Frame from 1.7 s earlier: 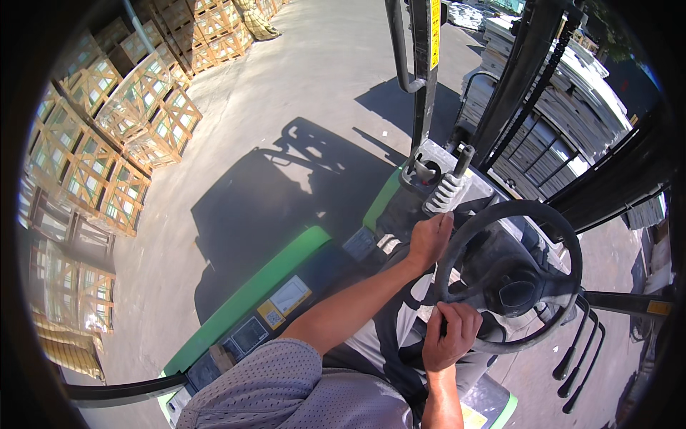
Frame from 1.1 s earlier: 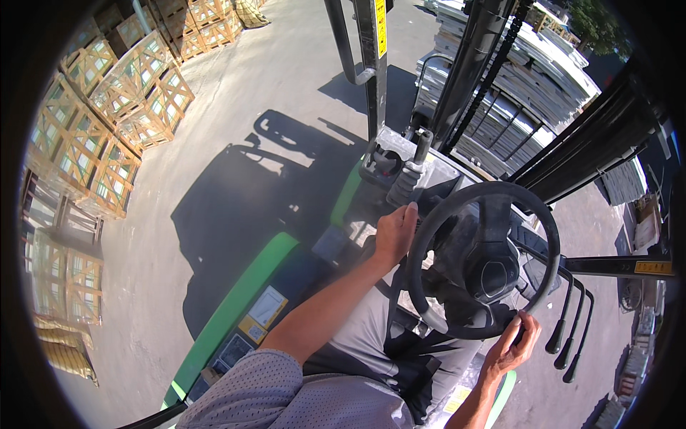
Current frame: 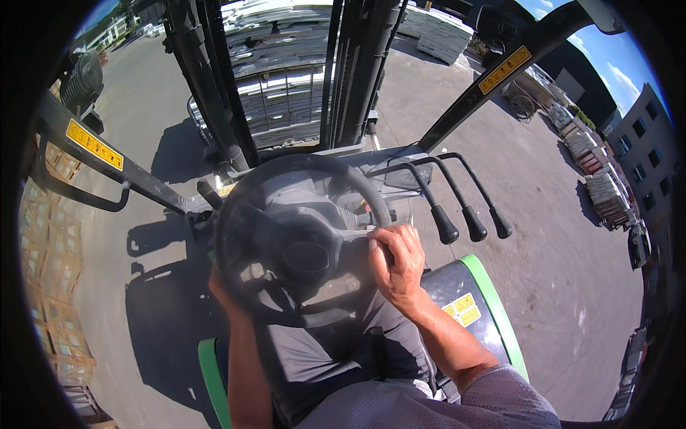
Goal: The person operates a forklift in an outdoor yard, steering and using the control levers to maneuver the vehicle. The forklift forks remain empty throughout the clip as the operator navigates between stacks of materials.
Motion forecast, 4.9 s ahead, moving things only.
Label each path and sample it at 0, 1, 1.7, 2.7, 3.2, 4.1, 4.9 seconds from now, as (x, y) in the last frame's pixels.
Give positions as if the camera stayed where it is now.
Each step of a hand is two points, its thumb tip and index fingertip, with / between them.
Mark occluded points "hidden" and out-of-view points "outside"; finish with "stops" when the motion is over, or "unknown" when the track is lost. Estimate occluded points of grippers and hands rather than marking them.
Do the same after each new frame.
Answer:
black steering wheel: (303, 245) (264, 224) (197, 175) (201, 184) (189, 177) stops
left hand: (234, 266)/(234, 257) (202, 244)/(207, 241) (175, 219)/(178, 219) (157, 214)/(171, 216) (261, 293)/(264, 303) (254, 291)/(256, 301) (261, 292)/(263, 302)
right hand: (367, 244)/(369, 236) (334, 212)/(331, 203) (252, 142)/(248, 133) (191, 254)/(183, 241) (132, 165)/(133, 163) (133, 158)/(135, 157) (161, 235)/(160, 227)

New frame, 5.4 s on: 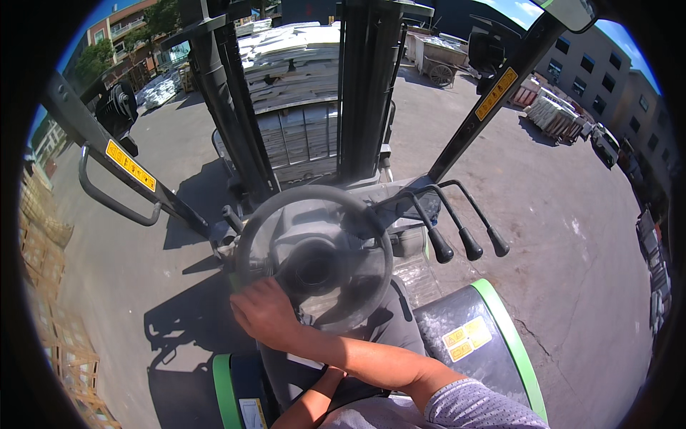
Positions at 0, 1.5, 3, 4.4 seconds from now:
black steering wheel: (314, 261) (264, 229) (316, 208) (243, 217)
left hand: (362, 348)/(354, 351) (310, 308)/(313, 316) (326, 285)/(334, 291) (315, 301)/(317, 304)
right hand: (237, 305)/(236, 298) (301, 189)/(303, 187) (328, 164)/(333, 163) (236, 166)/(235, 161)

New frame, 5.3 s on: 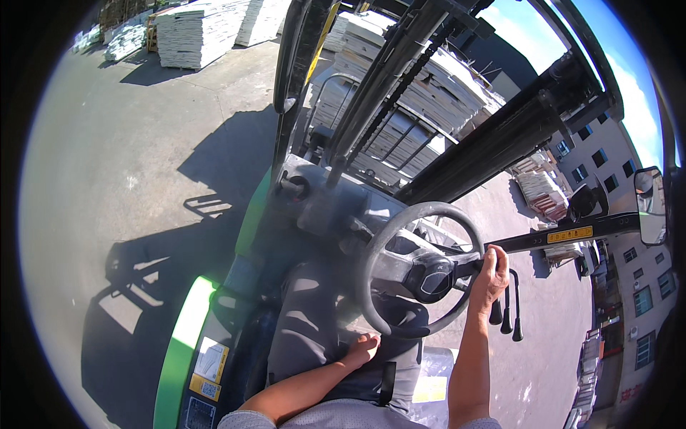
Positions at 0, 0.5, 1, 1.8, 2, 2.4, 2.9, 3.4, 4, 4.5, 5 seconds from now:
black control lever: (495, 309) (495, 309) (495, 309) (495, 309) (495, 309) (495, 309) (495, 309) (495, 309) (495, 309) (495, 309) (501, 288)
left hand: (379, 338)/(378, 344) (365, 333)/(363, 341) (367, 332)/(364, 340) (311, 214)/(325, 221) (345, 202)/(346, 210) (362, 214)/(352, 228) (359, 213)/(353, 225) (362, 208)/(352, 223) (361, 206)/(351, 226) (357, 218)/(348, 238) (359, 222)/(353, 240)
right hand: (492, 251)/(490, 248) (476, 224)/(477, 222) (480, 228)/(481, 225) (478, 232)/(481, 228) (479, 231)/(482, 228) (480, 230)/(484, 227) (481, 230)/(486, 226) (482, 229)/(486, 226) (483, 228)/(487, 226) (482, 229)/(486, 224) (502, 305)/(509, 299)

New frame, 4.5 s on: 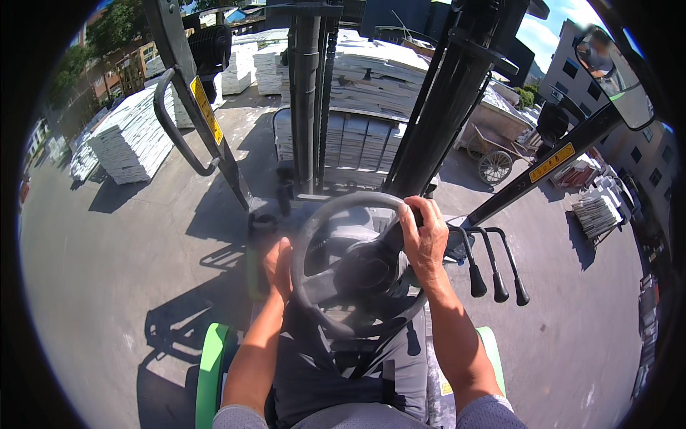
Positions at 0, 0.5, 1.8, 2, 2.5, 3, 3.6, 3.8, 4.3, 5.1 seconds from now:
black control lever: (471, 257) (477, 265) (475, 221) (473, 219) (473, 254) stops
black control lever: (494, 264) (494, 264) (494, 264) (494, 264) (494, 260) (497, 206) (497, 209) (497, 209) (498, 211) (496, 257)
left hand: (287, 240)/(287, 259) (286, 242)/(288, 259) (278, 237)/(287, 257) (279, 236)/(286, 256) (279, 236)/(288, 253) (277, 235)/(288, 254) (278, 236)/(286, 253) (279, 237)/(287, 254) (287, 254)/(291, 263) (297, 255)/(294, 258)
right hand: (403, 209)/(409, 202) (485, 282)/(491, 273) (486, 227)/(483, 224) (483, 228)/(482, 225) (501, 272)/(501, 270) (512, 209)/(511, 210) (510, 213)/(508, 216) (510, 214)/(509, 216) (513, 216)/(512, 216) (503, 272)/(506, 269)

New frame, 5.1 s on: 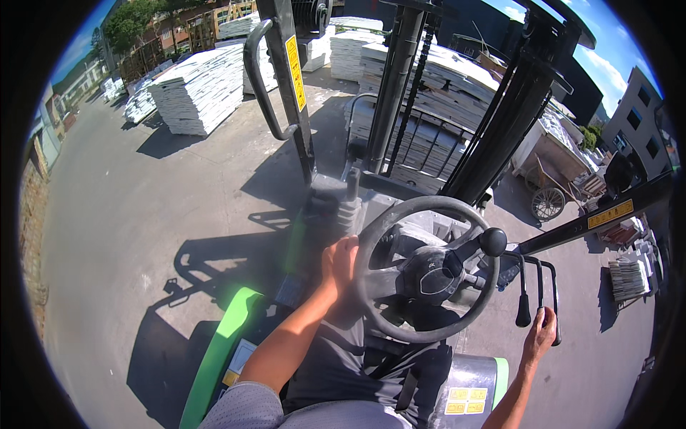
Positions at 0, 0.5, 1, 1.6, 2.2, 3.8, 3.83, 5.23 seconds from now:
black steering wheel: (429, 271) (429, 271) (434, 265) (429, 244) (419, 245) (411, 230) stops
black control lever: (523, 290) (523, 290) (523, 290) (523, 290) (523, 290) (517, 258) (518, 255) (526, 265)
left hand: (358, 244)/(354, 246) (360, 247)/(357, 247) (358, 242)/(355, 245) (340, 228)/(343, 240) (338, 222)/(336, 235) (331, 220)/(333, 233) (331, 220)/(332, 231) (344, 219)/(343, 233)
right hand: (543, 311)/(545, 309) (477, 225)/(485, 213) (490, 215)/(492, 220) (487, 221)/(492, 227) (439, 306)/(444, 305) (521, 283)/(521, 276) (532, 287)/(533, 280) (511, 287)/(516, 275)

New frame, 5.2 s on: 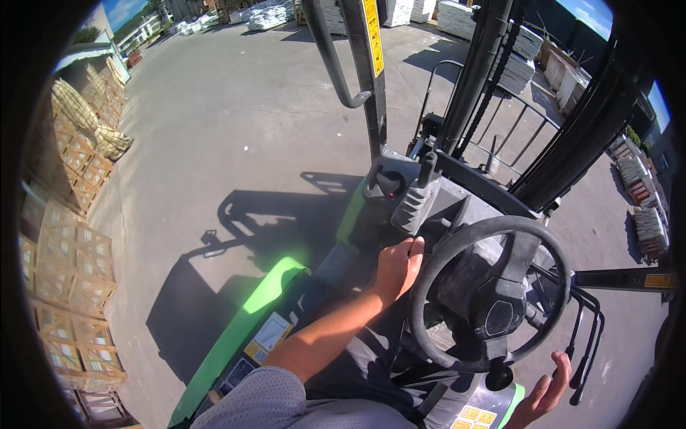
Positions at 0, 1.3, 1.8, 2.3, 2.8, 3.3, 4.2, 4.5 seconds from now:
black steering wheel: (493, 300) (502, 316) (509, 316) (505, 316) (505, 316) (525, 314) (525, 325) (528, 326)
black control lever: (573, 338) (575, 345) (575, 345) (573, 335) (561, 341) (571, 333) (597, 312) (597, 312)
left hand: (419, 242)/(414, 254) (438, 269)/(433, 276) (459, 288)/(453, 292) (449, 289)/(443, 293) (456, 293)/(451, 296) (478, 296)/(471, 302) (474, 306)/(474, 307) (481, 302)/(480, 307)
right hand: (549, 370)/(559, 360) (583, 265)/(583, 259) (573, 309)/(575, 305) (569, 347)/(575, 341) (549, 357)/(562, 349) (571, 336)/(572, 327) (589, 316)/(585, 318) (591, 294)/(591, 295)

